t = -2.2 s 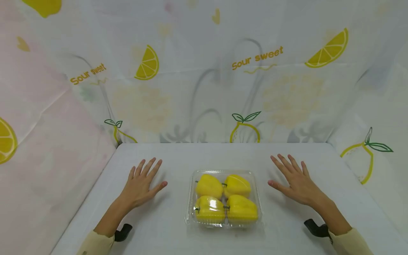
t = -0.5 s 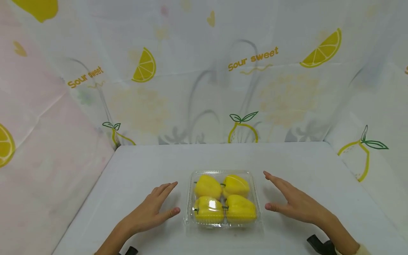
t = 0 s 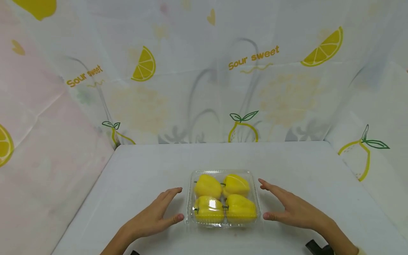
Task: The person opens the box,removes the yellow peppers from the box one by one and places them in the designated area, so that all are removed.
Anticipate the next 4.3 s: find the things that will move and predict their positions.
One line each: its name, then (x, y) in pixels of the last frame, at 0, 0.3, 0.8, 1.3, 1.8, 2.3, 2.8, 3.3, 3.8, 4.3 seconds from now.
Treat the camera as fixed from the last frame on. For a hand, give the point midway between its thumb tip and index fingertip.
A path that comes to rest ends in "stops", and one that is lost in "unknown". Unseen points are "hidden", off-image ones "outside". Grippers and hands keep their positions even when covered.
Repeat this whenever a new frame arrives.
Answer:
left hand: (179, 202) (180, 206) (182, 212) stops
right hand: (258, 198) (257, 202) (254, 205) (253, 203) (253, 204) (253, 205) (253, 205) (254, 204) (254, 205) (258, 222)

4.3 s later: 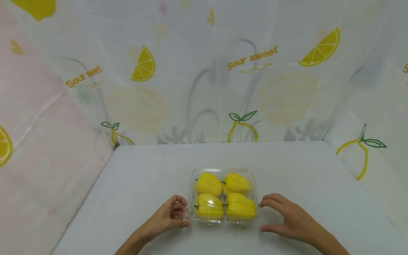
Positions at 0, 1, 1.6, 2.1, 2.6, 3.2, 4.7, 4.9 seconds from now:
clear plastic clamshell box: (223, 197) (223, 195) (224, 194) (224, 192) (224, 186) (223, 180) (223, 184) (223, 184)
right hand: (258, 221) (259, 222) (260, 214) (262, 193) (257, 160) (249, 144) (241, 164) (242, 164)

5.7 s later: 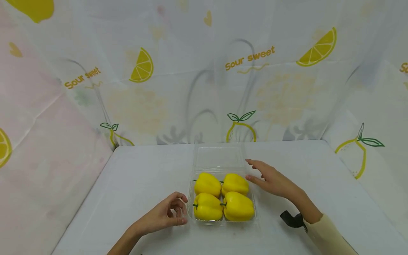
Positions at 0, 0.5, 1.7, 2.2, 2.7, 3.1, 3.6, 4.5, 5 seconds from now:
yellow bell pepper: (238, 206) (238, 206) (238, 206) (238, 206) (239, 206) (240, 206) (241, 204) (256, 183) (262, 172)
right hand: (243, 169) (239, 180) (235, 204) (233, 205) (234, 205) (235, 206) (238, 203) (252, 184) (260, 172)

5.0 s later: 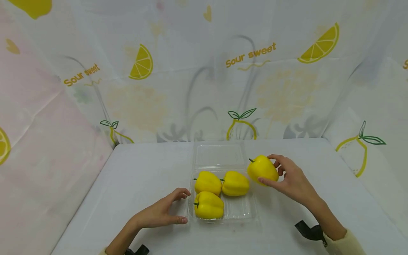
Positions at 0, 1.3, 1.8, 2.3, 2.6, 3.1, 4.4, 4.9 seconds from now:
right hand: (261, 171) (263, 172) (262, 173) (262, 174) (262, 175) (264, 174) (243, 178) (227, 190)

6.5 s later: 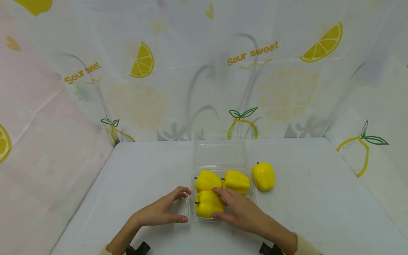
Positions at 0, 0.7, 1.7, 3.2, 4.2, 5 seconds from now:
yellow bell pepper: (210, 204) (209, 204) (210, 203) (216, 200) (248, 181) (268, 169)
right hand: (207, 204) (205, 204) (205, 204) (214, 194) (247, 177) (269, 166)

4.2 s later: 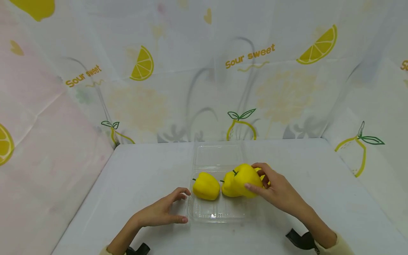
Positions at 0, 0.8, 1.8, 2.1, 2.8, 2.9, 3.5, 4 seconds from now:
yellow bell pepper: (247, 181) (266, 169) (283, 164) (285, 165) (285, 171) (284, 171) stops
right hand: (245, 177) (267, 166) (286, 161) (288, 162) (286, 167) (285, 168) stops

